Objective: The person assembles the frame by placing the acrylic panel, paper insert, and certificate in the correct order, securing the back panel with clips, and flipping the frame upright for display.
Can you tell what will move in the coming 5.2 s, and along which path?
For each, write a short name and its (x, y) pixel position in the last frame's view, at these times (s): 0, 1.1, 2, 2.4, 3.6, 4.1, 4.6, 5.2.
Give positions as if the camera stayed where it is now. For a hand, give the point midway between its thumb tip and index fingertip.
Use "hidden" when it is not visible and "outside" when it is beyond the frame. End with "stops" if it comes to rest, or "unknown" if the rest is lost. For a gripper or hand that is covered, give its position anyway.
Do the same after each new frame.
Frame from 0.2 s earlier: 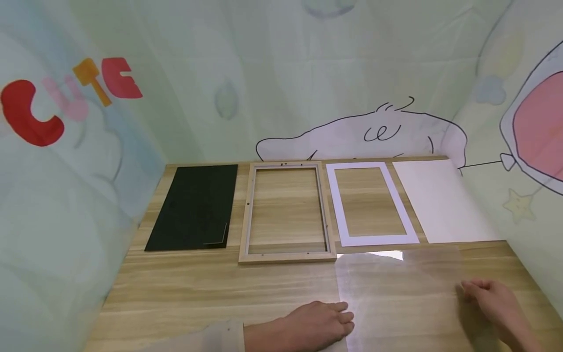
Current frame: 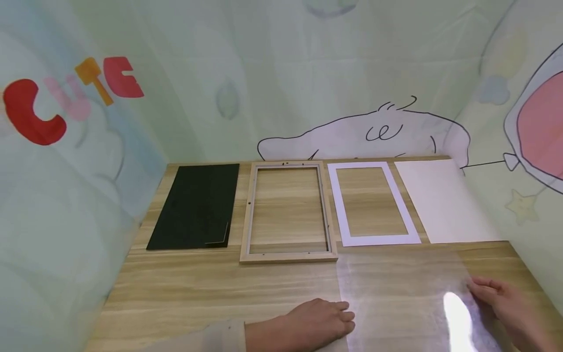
clear acrylic panel: (407, 301) (380, 248) (324, 202) (311, 205) (292, 210) stops
left hand: (332, 328) (321, 252) (270, 220) (259, 220) (236, 232) stops

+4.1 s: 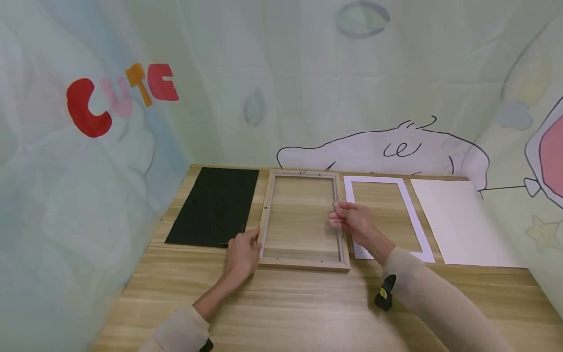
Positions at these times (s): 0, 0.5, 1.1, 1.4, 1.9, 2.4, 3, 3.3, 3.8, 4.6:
clear acrylic panel: (304, 217) (304, 216) (304, 216) (303, 216) (302, 216) (306, 220) (308, 222) (307, 222) (310, 223) (317, 230)
right hand: (324, 206) (327, 205) (326, 203) (325, 203) (326, 202) (329, 204) (330, 209) (330, 211) (331, 215) (384, 205)

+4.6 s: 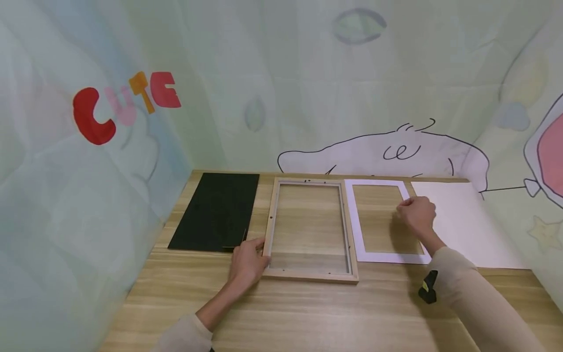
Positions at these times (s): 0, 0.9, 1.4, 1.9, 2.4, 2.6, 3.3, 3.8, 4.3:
white paper mat border: (386, 220) (386, 220) (393, 226) (396, 217) (408, 201) (387, 206) (332, 228) (322, 228) (320, 228)
wooden picture frame: (310, 228) (310, 228) (310, 228) (310, 228) (315, 231) (317, 232) stops
left hand: (257, 245) (258, 245) (258, 245) (259, 245) (263, 246) (265, 247) stops
right hand: (384, 207) (407, 223) (410, 225) (414, 208) (426, 198) (408, 202) (352, 216) (343, 214) (341, 216)

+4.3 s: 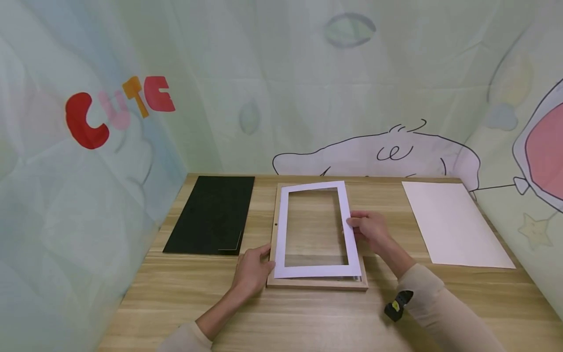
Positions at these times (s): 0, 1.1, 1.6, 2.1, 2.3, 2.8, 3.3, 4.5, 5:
right hand: (336, 217) (338, 225) (382, 216) (492, 252) (495, 260) (497, 265) (494, 264) unknown

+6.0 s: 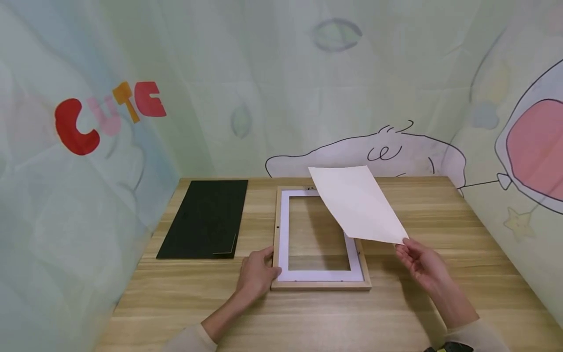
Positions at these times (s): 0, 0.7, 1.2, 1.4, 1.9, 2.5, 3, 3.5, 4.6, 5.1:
white certificate sheet: (356, 203) (327, 218) (322, 227) (321, 227) (318, 230) stops
left hand: (268, 255) (269, 254) (269, 254) (269, 253) (268, 248) (271, 254) (270, 256) (270, 256) (168, 240) (168, 238)
right hand: (392, 238) (360, 250) (352, 254) (349, 257) (345, 260) (349, 259) (357, 258) (356, 259) (365, 254) (366, 253)

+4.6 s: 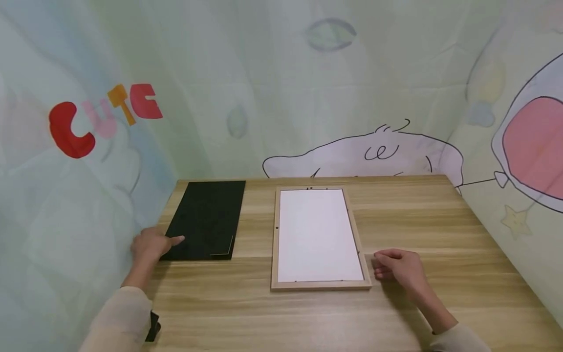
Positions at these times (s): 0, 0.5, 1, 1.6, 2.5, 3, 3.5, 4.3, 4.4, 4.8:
black back panel with stand: (204, 219) (202, 218) (217, 205) (291, 216) (316, 230) stops
left hand: (165, 242) (165, 239) (182, 224) (248, 234) (271, 247) (272, 248) (271, 252) stops
right hand: (363, 253) (363, 253) (363, 243) (344, 233) (341, 231) (343, 230) (342, 230) (341, 231) stops

